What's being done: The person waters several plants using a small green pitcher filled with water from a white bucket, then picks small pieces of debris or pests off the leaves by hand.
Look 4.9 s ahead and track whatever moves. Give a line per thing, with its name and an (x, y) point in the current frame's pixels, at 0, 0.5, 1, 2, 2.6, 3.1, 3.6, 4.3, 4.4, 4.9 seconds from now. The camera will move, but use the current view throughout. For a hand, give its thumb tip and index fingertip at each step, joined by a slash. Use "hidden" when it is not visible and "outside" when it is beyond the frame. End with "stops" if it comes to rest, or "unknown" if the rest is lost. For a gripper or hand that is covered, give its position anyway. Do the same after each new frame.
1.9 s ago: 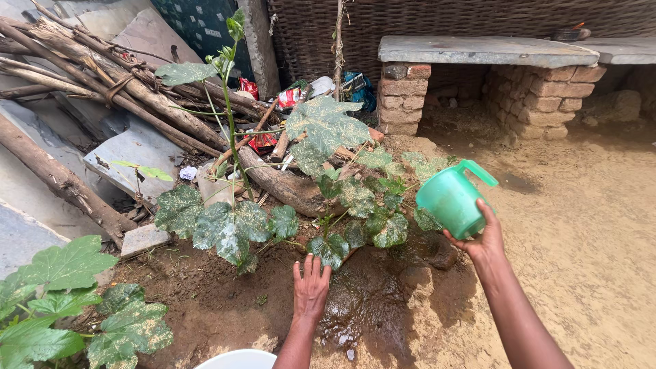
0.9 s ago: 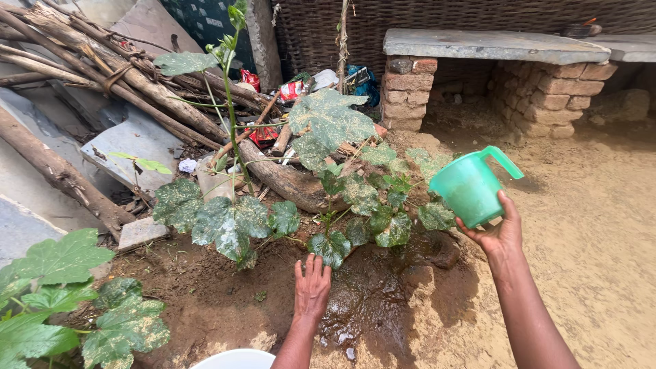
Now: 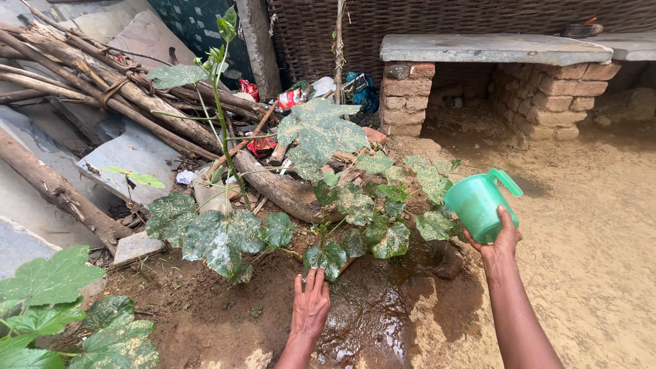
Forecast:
small green pitcher: (479, 207) (474, 206) (435, 216) (398, 209) (347, 215) (350, 216) (369, 216) (290, 236) (274, 240) (207, 245)
left hand: (314, 296)/(321, 284) (308, 294)/(323, 273) (312, 292)/(325, 274) (310, 298)/(314, 274) (311, 297)/(303, 274) (303, 295)/(298, 276) (305, 298)/(308, 273) (217, 329)/(223, 291) (222, 335)/(216, 297) (225, 330)/(218, 300)
right hand: (497, 208)/(511, 223) (498, 209)/(504, 212) (457, 216)/(462, 216) (420, 212)/(427, 213) (367, 214)/(378, 216) (370, 217)/(381, 216) (392, 218)/(402, 216) (313, 238)/(324, 231) (296, 243)/(309, 234) (222, 242)/(236, 241)

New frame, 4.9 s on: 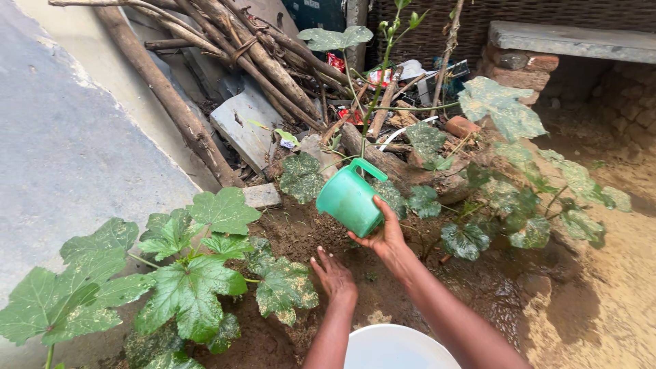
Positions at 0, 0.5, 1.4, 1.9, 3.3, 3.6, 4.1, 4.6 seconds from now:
small green pitcher: (351, 200) (311, 182) (412, 184) (483, 205) (472, 204) (471, 207) (459, 219) (458, 220)
left hand: (341, 285)/(334, 257) (351, 306)/(348, 274) (342, 302)/(338, 278) (343, 286)/(328, 278) (328, 305)/(329, 280) (327, 300)/(329, 280) stops
right hand: (376, 198)/(373, 202) (325, 180)/(342, 184) (443, 184)/(438, 183) (514, 206)/(515, 206) (491, 202)/(515, 204) (492, 207)/(513, 209) (482, 219)/(500, 219) (481, 222)/(496, 221)

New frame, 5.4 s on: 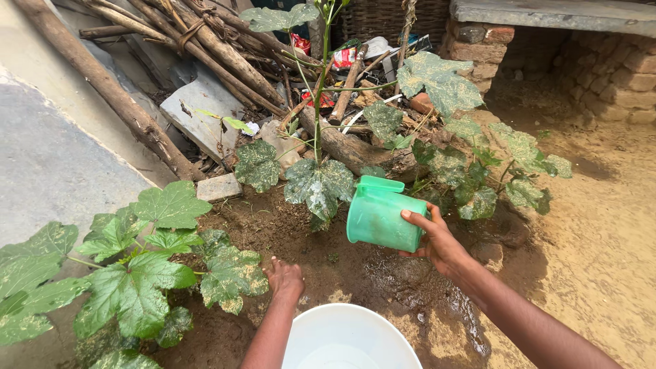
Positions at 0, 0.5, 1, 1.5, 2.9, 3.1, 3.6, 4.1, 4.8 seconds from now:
small green pitcher: (384, 216) (391, 223) (371, 219) (340, 228) outside outside outside outside outside
white bucket: (345, 340) (345, 340) (352, 367) outside outside outside outside outside outside
left hand: (293, 284)/(293, 283) (297, 288)/(291, 307) (288, 308)/(283, 335) (282, 307)/(279, 316) (283, 361)/(281, 325) (289, 365)/(285, 328) (278, 362)/(278, 334) outside/(299, 338) outside/(318, 351)
right hand: (406, 216)/(420, 203) (417, 220)/(419, 212) (399, 214)/(391, 211) (371, 219)/(358, 216) outside/(341, 351) outside/(348, 362) outside/(345, 358) outside outside

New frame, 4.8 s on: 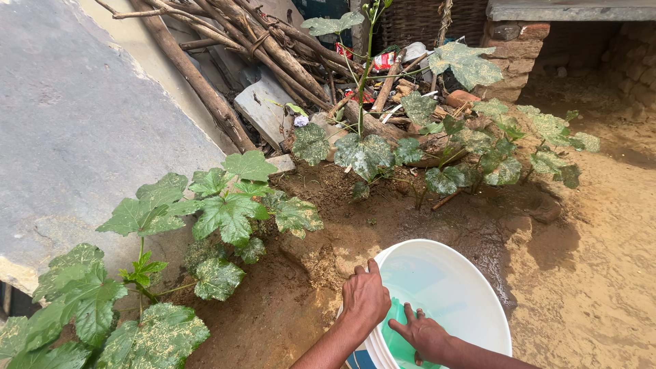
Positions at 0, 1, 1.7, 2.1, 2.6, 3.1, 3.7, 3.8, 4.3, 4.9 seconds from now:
small green pitcher: (403, 333) (378, 311) (388, 267) (378, 265) (380, 272) (367, 259) (335, 229) (333, 227) (353, 220) (371, 221)
white bucket: (433, 310) (414, 310) (389, 310) stops
left hand: (379, 291)/(367, 262) (352, 268)/(344, 262) (362, 236)/(359, 234) (349, 256)/(348, 232) (355, 266)/(359, 243) (339, 252)/(344, 214) (307, 237)/(290, 201) (305, 236)/(286, 199) (331, 231)/(304, 200) (366, 222)/(365, 217)
right hand: (424, 363)/(393, 324) (392, 332)/(395, 314) (411, 285)/(413, 266) (402, 281)/(400, 266) (361, 281)/(361, 286) (367, 227)/(377, 240) (351, 252)/(355, 221) (351, 253)/(349, 222) (387, 233)/(360, 221) (398, 230)/(365, 228)

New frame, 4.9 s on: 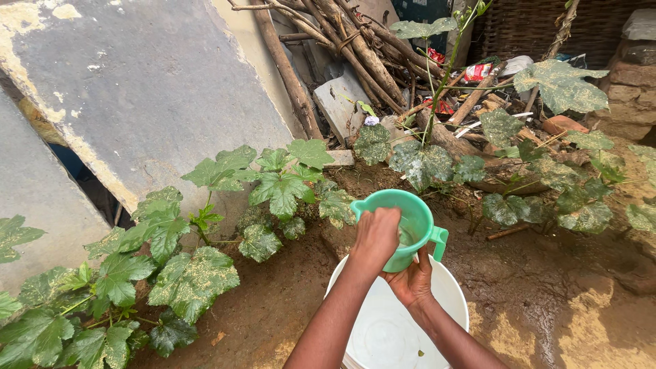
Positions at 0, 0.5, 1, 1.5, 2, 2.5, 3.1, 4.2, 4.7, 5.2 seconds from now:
small green pitcher: (400, 228) (384, 235) (390, 235) (366, 254) (395, 289) (386, 271) (388, 228) (435, 186) (396, 187) (366, 181)
left hand: (394, 226)/(394, 221) (389, 240)/(394, 235) (397, 283)/(386, 257) (359, 272)/(363, 266) (379, 302)/(377, 303) (375, 294)/(377, 283) (401, 242)/(390, 224) (339, 262)/(341, 218) (318, 273)/(301, 230) (253, 259)/(240, 224)
right hand: (424, 241)/(394, 233) (415, 246)/(384, 244) (416, 245)/(385, 242) (416, 238)/(407, 229) (379, 303)/(376, 293) (410, 234)/(410, 235) (427, 238)/(392, 235) (468, 208)/(443, 192) (428, 203)/(405, 188) (395, 188)/(381, 182)

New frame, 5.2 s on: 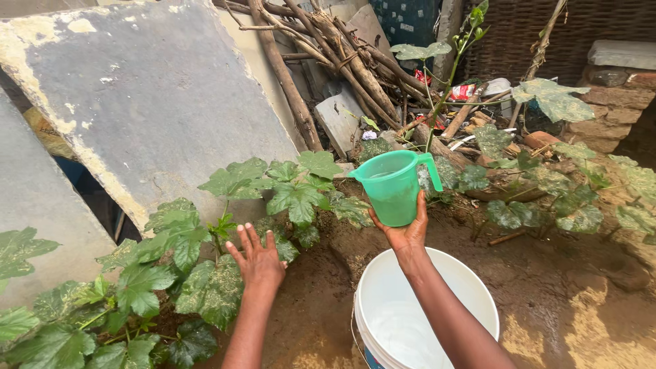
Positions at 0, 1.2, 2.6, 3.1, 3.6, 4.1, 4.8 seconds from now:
small green pitcher: (392, 188) (358, 196) (342, 202) (287, 207) (264, 221) (259, 225) (311, 203)
left hand: (282, 266)/(267, 232) (336, 284)/(327, 264) (301, 253)/(291, 230) (232, 295)/(229, 281) (229, 311)/(233, 302) (229, 313)/(233, 306) (224, 291)/(225, 262)
right hand: (423, 193)/(404, 189) (381, 200)/(371, 199) (367, 206)/(355, 204) (309, 208)/(303, 206) (287, 220)/(283, 219) (280, 224)/(282, 223) (342, 208)/(327, 203)

